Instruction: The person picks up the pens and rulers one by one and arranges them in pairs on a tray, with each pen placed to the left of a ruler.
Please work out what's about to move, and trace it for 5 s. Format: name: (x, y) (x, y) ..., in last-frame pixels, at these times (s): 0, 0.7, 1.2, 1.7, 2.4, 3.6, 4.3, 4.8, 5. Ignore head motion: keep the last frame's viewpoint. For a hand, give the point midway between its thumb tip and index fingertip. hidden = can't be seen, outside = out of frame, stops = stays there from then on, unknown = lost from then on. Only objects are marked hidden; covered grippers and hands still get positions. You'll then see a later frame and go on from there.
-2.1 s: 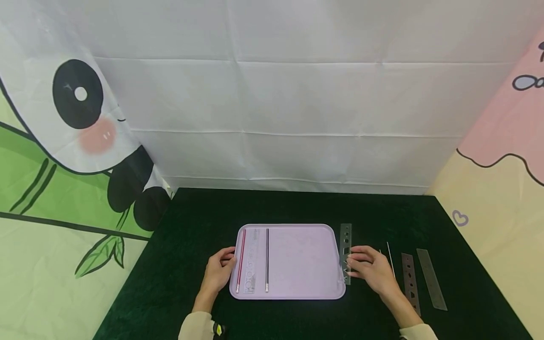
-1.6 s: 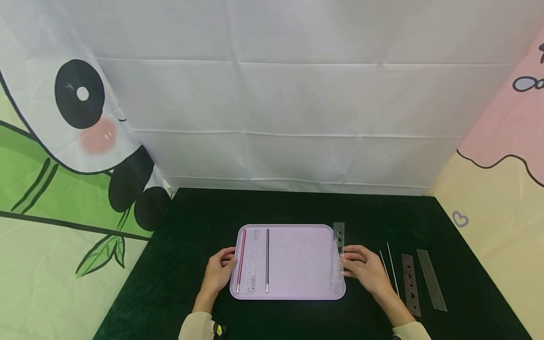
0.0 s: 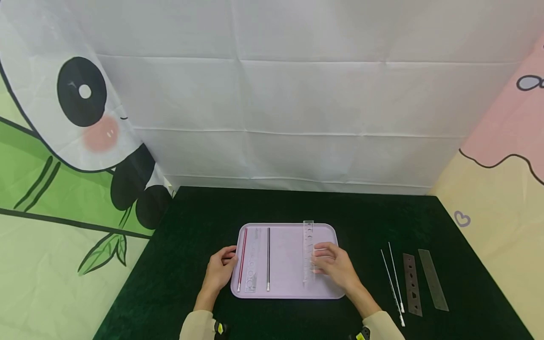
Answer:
clear stencil ruler: (308, 253) (299, 255) (291, 257) (287, 258) (283, 258) stops
right hand: (306, 252) (295, 253) (288, 254) (283, 255) (279, 255) (276, 257) stops

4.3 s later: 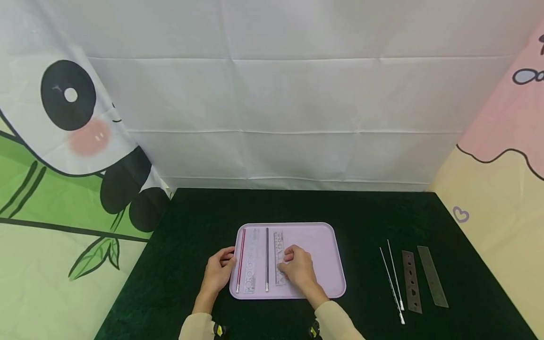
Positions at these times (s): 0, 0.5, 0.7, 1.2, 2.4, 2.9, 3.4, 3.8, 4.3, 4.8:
right hand: (274, 259) (273, 260) (273, 260) (274, 260) (280, 259) (284, 258) (292, 261) (299, 263) (308, 264) (318, 265)

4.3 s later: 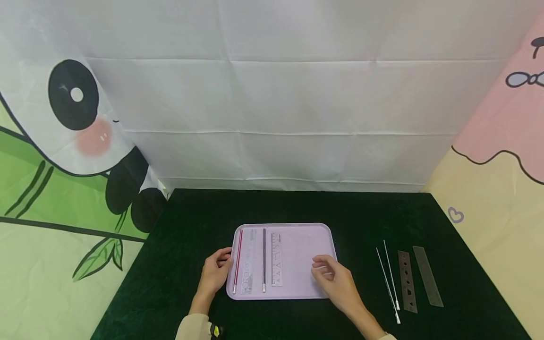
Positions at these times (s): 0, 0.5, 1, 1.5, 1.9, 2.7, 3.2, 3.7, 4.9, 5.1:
right hand: (305, 264) (314, 265) (331, 266) (343, 268) (353, 271) (372, 275) (376, 280) stops

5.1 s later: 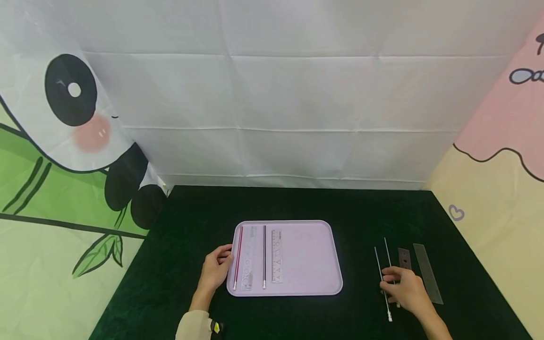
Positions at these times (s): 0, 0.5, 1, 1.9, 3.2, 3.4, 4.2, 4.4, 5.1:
dark pen refill: (382, 283) (380, 279) (377, 274) (367, 266) (341, 255) (338, 255) (325, 255) (323, 255) (316, 255)
right hand: (373, 278) (372, 274) (370, 270) (359, 260) (334, 250) (331, 250) (318, 249) (315, 249) (309, 248)

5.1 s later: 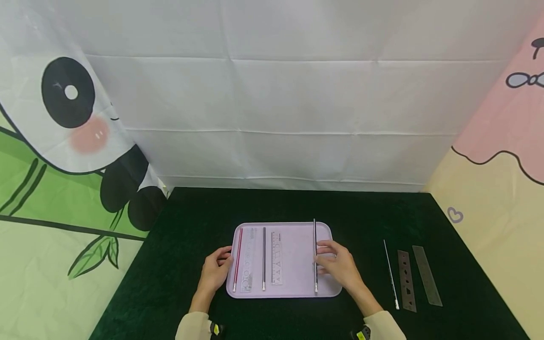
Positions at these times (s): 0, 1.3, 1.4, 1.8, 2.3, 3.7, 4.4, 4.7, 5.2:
dark pen refill: (315, 257) (301, 258) (301, 259) (298, 260) (295, 261) (290, 259) stops
right hand: (308, 250) (294, 253) (293, 254) (289, 255) stops

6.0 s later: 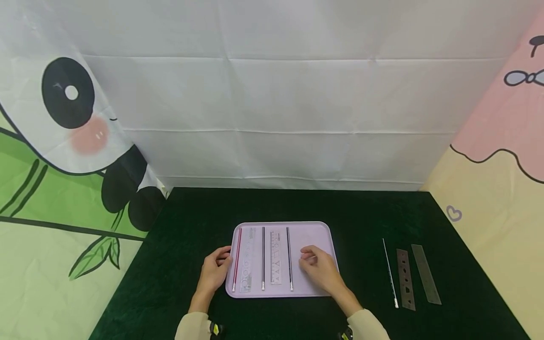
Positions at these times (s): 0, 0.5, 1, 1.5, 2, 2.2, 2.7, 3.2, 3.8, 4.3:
right hand: (293, 256) (301, 255) (307, 258) (314, 259) (324, 259) (328, 260) (339, 262) (352, 265) (368, 268) (380, 270)

